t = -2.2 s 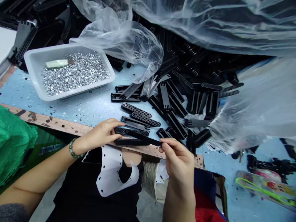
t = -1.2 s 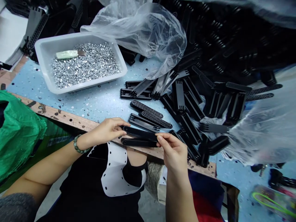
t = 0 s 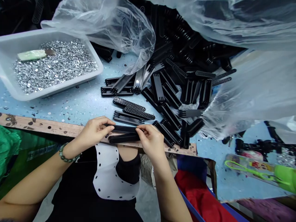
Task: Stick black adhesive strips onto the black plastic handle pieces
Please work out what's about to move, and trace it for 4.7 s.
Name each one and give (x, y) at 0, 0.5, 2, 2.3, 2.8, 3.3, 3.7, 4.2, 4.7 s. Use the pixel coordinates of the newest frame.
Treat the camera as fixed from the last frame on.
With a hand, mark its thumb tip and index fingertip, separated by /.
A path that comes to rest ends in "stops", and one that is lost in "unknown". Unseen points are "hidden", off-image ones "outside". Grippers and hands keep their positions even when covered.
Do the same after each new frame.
white backing sheet with black strips: (109, 173) (109, 173) (139, 164) (122, 160) (118, 151) (116, 167) (119, 155) stops
black plastic handle piece: (139, 114) (139, 114) (139, 114) (139, 114) (139, 114) (139, 114) (129, 113) stops
black adhesive strip: hidden hidden hidden hidden (119, 173) (123, 136) (126, 112) (124, 110) (129, 112)
left hand: (114, 127)/(114, 126) (112, 122)/(115, 121) (100, 190)/(101, 190) (103, 184)/(109, 182) (118, 172)/(118, 172) (111, 148)/(107, 157) (118, 114)/(120, 105) (119, 113)/(122, 106) (120, 111)/(121, 110)
right hand: (138, 128)/(137, 129) (149, 126)/(146, 124) (153, 181)/(160, 163) (151, 171)/(168, 163) (124, 174)/(116, 163) (158, 114)/(153, 112) (131, 114)/(127, 110) (125, 112)/(122, 109) (138, 114)/(137, 111)

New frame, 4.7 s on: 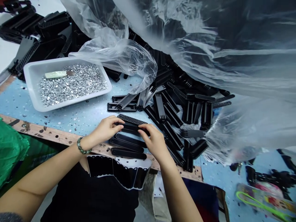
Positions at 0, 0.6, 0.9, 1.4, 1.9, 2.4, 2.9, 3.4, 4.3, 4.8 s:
white backing sheet with black strips: (118, 170) (118, 170) (118, 170) (118, 170) (118, 170) (118, 170) (128, 175) (124, 173) (122, 169) (122, 169)
black adhesive strip: hidden hidden hidden hidden hidden hidden hidden (143, 182) (128, 118) (125, 117)
left hand: (123, 126)/(124, 124) (123, 127)/(124, 125) (123, 126)/(124, 124) (123, 127)/(123, 124) (123, 127)/(123, 124) (124, 127)/(122, 124) (141, 180)/(142, 166) (138, 179)/(134, 181) (116, 118)/(118, 110) (120, 117)/(123, 113)
right hand: (140, 130)/(139, 128) (139, 131)/(144, 129) (143, 129)/(144, 129) (142, 128)/(143, 129) (141, 127)/(146, 127) (143, 137)/(143, 128) (146, 176)/(150, 165) (140, 182)/(141, 175) (131, 119)/(128, 117) (124, 118)/(122, 116)

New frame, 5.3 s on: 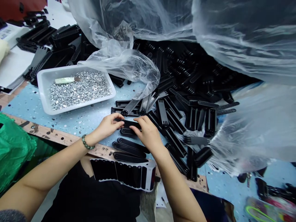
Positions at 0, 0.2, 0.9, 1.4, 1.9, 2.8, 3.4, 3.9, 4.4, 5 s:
black plastic handle piece: (132, 133) (132, 133) (132, 133) (132, 133) (132, 133) (132, 133) (132, 133) (129, 153) (147, 137) (139, 141)
left hand: (124, 123)/(125, 120) (124, 124)/(126, 120) (124, 127)/(126, 121) (127, 124)/(126, 121) (127, 125)/(125, 122) (128, 125)/(126, 122) (123, 130)/(124, 125) (138, 156)/(133, 156) (121, 129)/(123, 109) (120, 161)/(130, 153)
right hand: (131, 126)/(132, 121) (135, 128)/(135, 124) (132, 127)/(131, 123) (131, 127)/(130, 123) (138, 126)/(137, 124) (137, 126)/(144, 125) (140, 137)/(137, 132) (141, 158)/(136, 143) (153, 145)/(153, 137) (153, 155)/(151, 150)

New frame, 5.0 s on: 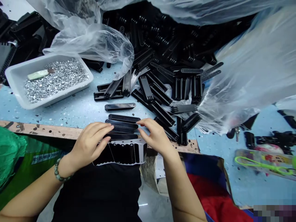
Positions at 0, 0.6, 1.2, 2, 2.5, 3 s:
black plastic handle piece: (121, 130) (124, 132) (125, 130) (121, 129) (118, 129) (118, 125)
black plastic handle piece: (124, 118) (124, 118) (124, 117) (120, 117) (121, 117) (120, 112)
black plastic handle piece: (120, 107) (120, 107) (120, 107) (119, 112) (119, 113) (119, 107)
left hand: (106, 138)/(112, 127) (124, 137)/(126, 125) (124, 137)/(125, 125) (124, 135)/(116, 108) (113, 139)/(105, 115) (113, 136)/(108, 111)
right hand: (139, 127)/(137, 123) (138, 131)/(131, 126) (139, 120)/(135, 114) (123, 124)/(118, 112) (138, 121)/(140, 117) (137, 119)/(138, 113)

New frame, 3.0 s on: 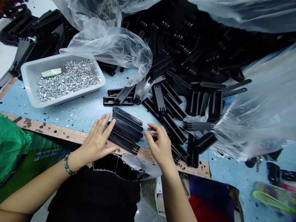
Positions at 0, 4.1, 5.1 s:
white backing sheet with black strips: (125, 166) (130, 177) (109, 165)
left hand: (117, 146)/(116, 120) (94, 186)/(98, 167) (64, 179)/(75, 166)
right hand: (145, 132)/(147, 125) (129, 194)/(125, 179) (90, 101)/(89, 99)

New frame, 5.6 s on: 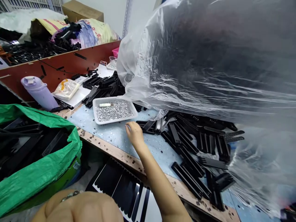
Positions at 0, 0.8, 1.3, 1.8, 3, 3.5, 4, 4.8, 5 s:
black plastic handle piece: hidden (147, 131) (141, 154) (144, 159) (144, 159) (144, 159) (145, 160) (144, 160) (142, 160)
black plastic handle piece: hidden (148, 125) (143, 147) (143, 145) (145, 150) (146, 152) (145, 155) stops
black plastic handle piece: hidden (151, 137) (146, 135) (146, 137) (146, 141) (150, 145) (148, 149) (147, 149) (145, 152)
black plastic handle piece: hidden hidden (162, 130) (162, 130) (162, 130) (162, 130) (159, 131) (152, 142) (151, 146)
right hand: (126, 124)/(126, 124) (156, 138)/(150, 132) (149, 136)/(144, 129) (148, 150)/(144, 142) (150, 142)/(145, 139) (153, 144)/(148, 141) (157, 136)/(158, 129) (158, 146)/(151, 143) (164, 139)/(161, 134)

